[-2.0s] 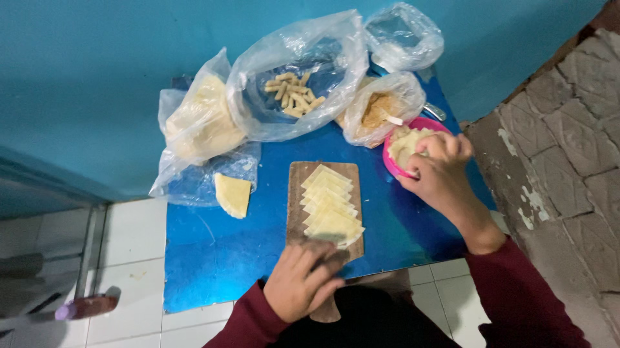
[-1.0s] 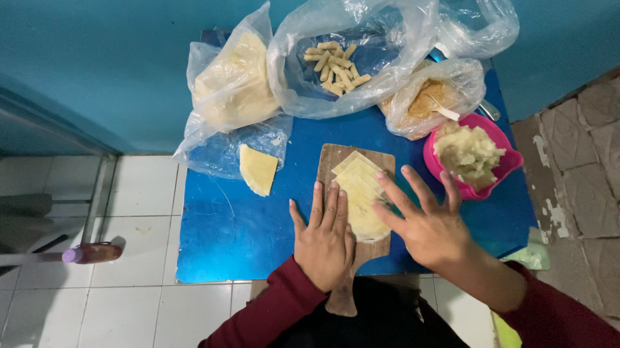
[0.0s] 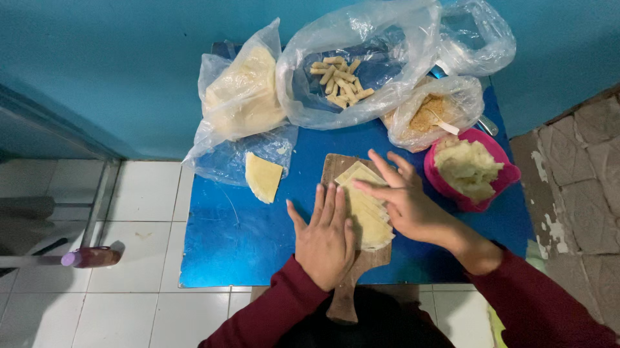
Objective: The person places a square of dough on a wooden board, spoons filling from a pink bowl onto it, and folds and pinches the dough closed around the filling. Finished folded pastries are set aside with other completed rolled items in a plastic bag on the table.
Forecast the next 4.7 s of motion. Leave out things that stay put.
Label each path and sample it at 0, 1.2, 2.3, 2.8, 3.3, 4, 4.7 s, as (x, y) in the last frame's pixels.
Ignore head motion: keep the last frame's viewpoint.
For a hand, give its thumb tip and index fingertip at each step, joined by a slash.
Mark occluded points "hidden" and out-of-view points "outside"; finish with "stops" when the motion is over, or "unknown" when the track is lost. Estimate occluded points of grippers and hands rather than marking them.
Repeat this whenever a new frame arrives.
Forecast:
right hand: (389, 198)/(354, 183) (391, 172)/(365, 152) (396, 208)/(360, 186) (398, 197)/(361, 180) (385, 184)/(357, 163) (400, 167)/(382, 149) (433, 190)/(440, 173)

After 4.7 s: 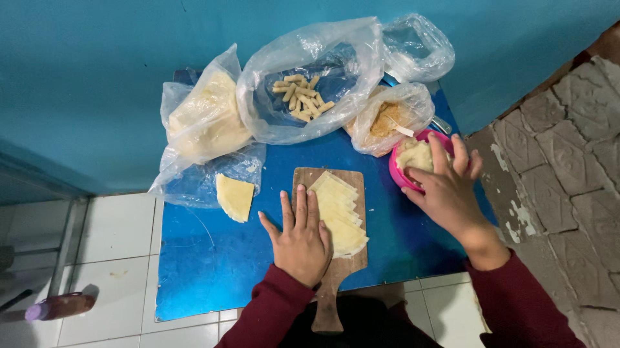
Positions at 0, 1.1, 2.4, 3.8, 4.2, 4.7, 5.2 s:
left hand: (319, 224)/(308, 192) (319, 243)/(312, 209) (320, 240)/(311, 207) (318, 232)/(309, 200) (318, 231)/(310, 200) (319, 229)/(308, 198) (320, 222)/(307, 193)
right hand: (405, 191)/(409, 174) (368, 241)/(342, 219) (386, 245)/(347, 227) (371, 221)/(367, 228) (381, 219)/(359, 200) (406, 141)/(419, 113) (393, 93)/(387, 95)

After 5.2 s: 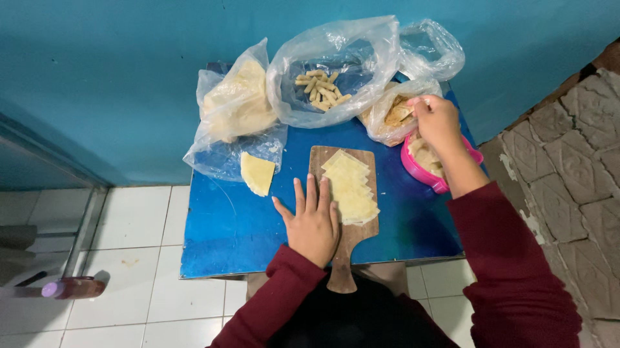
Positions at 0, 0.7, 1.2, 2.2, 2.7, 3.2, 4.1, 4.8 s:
white plastic spoon: (407, 112) (411, 143) (377, 192) (403, 119) stops
left hand: (332, 204)/(322, 177) (369, 308)/(360, 229) (353, 226)/(333, 198) (344, 207)/(340, 202) (346, 204)/(346, 186) (352, 210)/(357, 199) (354, 210)/(349, 203) (346, 202)/(343, 198)
right hand: (406, 86)/(401, 89) (439, 134)/(425, 137) (399, 196)/(391, 190) (395, 148)/(401, 127) (367, 202)/(377, 199) (374, 196)/(370, 185) (364, 202)/(363, 198) (362, 202)/(359, 198)

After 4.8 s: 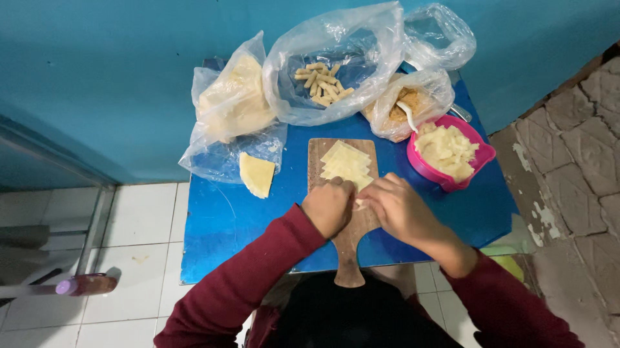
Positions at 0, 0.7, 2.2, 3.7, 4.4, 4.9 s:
white plastic spoon: (408, 114) (408, 114) (408, 114) (418, 104) (399, 159) (368, 203)
thin dough wrapper: (356, 197) (357, 192) (356, 170) hidden hidden hidden
left hand: (350, 200)/(347, 196) (352, 198)/(352, 194) (356, 192)/(346, 176) (365, 206)/(351, 190) (343, 198)/(329, 188) (338, 197)/(327, 190)
right hand: (366, 202)/(363, 197) (367, 196)/(363, 194) (363, 176)/(358, 163) (434, 84)/(425, 88) (432, 146)/(419, 152) (385, 226)/(375, 218)

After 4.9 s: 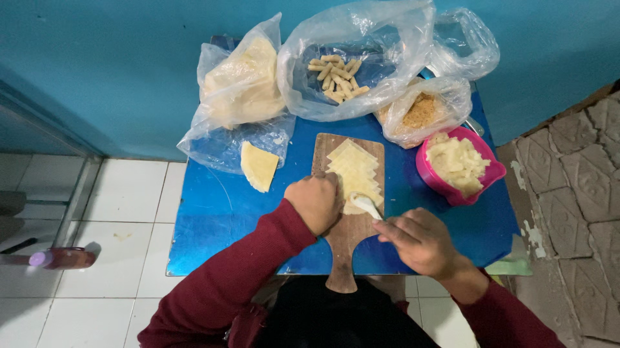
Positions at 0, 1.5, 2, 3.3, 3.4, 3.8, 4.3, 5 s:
white plastic spoon: (370, 208) (421, 124) stops
thin dough wrapper: (358, 196) (365, 197) (361, 199) (356, 191) (356, 191) (355, 190) (353, 189) (352, 185)
left hand: (338, 197)/(328, 189) (353, 201)/(359, 184) (353, 205)/(359, 192) (351, 193)/(349, 185) (351, 192)/(350, 189) (347, 196)/(346, 191) (347, 188)/(347, 189) (343, 187)/(341, 184)
right hand: (384, 233)/(375, 224) (371, 200)/(378, 190) (363, 203)/(367, 198) (362, 195)/(368, 185) (361, 194)/(364, 188) (361, 192)/(363, 188) (363, 189)/(360, 187) (362, 186)/(359, 181)

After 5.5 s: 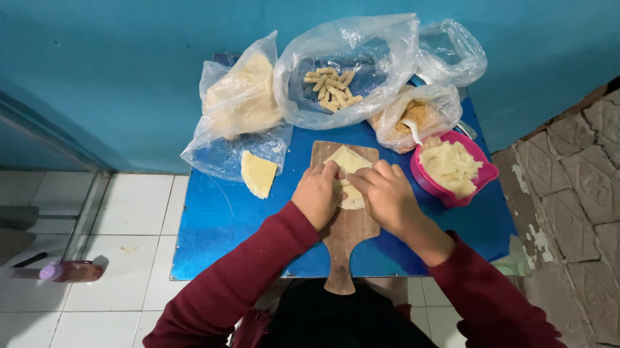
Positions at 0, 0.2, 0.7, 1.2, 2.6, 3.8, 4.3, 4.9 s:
white plastic spoon: (413, 130) (413, 130) (413, 130) (409, 124) (380, 179) (406, 135) stops
thin dough wrapper: (345, 181) (343, 180) (359, 176) (325, 93) hidden hidden hidden hidden
left hand: (343, 195)/(337, 177) (344, 196)/(337, 175) (357, 182)/(359, 171) (338, 98)/(333, 76) (331, 193)/(331, 177) (347, 188)/(350, 175) (350, 197)/(351, 178) (350, 196)/(353, 194)
right hand: (361, 190)/(348, 176) (367, 169)/(361, 154) (382, 164)/(380, 148) (405, 135)/(406, 124) (411, 173)/(399, 172) (375, 197)/(381, 194) (371, 196)/(380, 187) (375, 191)/(373, 180)

